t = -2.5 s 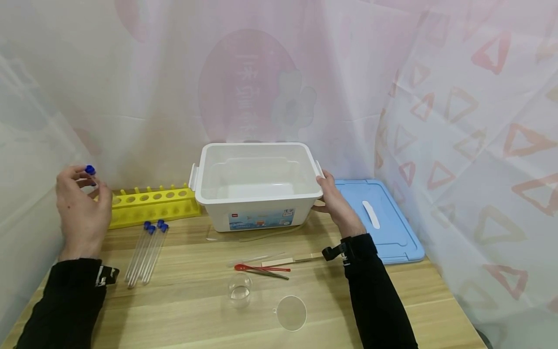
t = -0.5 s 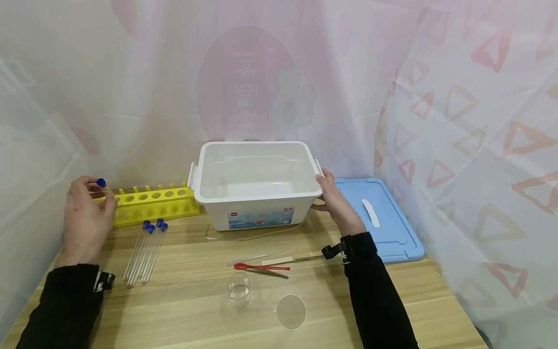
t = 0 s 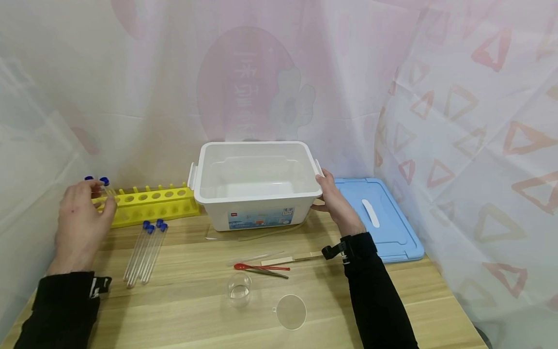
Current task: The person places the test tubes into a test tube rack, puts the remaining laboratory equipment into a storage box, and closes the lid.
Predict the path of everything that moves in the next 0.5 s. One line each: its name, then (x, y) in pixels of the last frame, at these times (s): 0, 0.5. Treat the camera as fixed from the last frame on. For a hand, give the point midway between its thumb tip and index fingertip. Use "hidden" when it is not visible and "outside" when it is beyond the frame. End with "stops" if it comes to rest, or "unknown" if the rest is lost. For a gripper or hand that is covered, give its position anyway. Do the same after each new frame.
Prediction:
left hand: (98, 191) (112, 198)

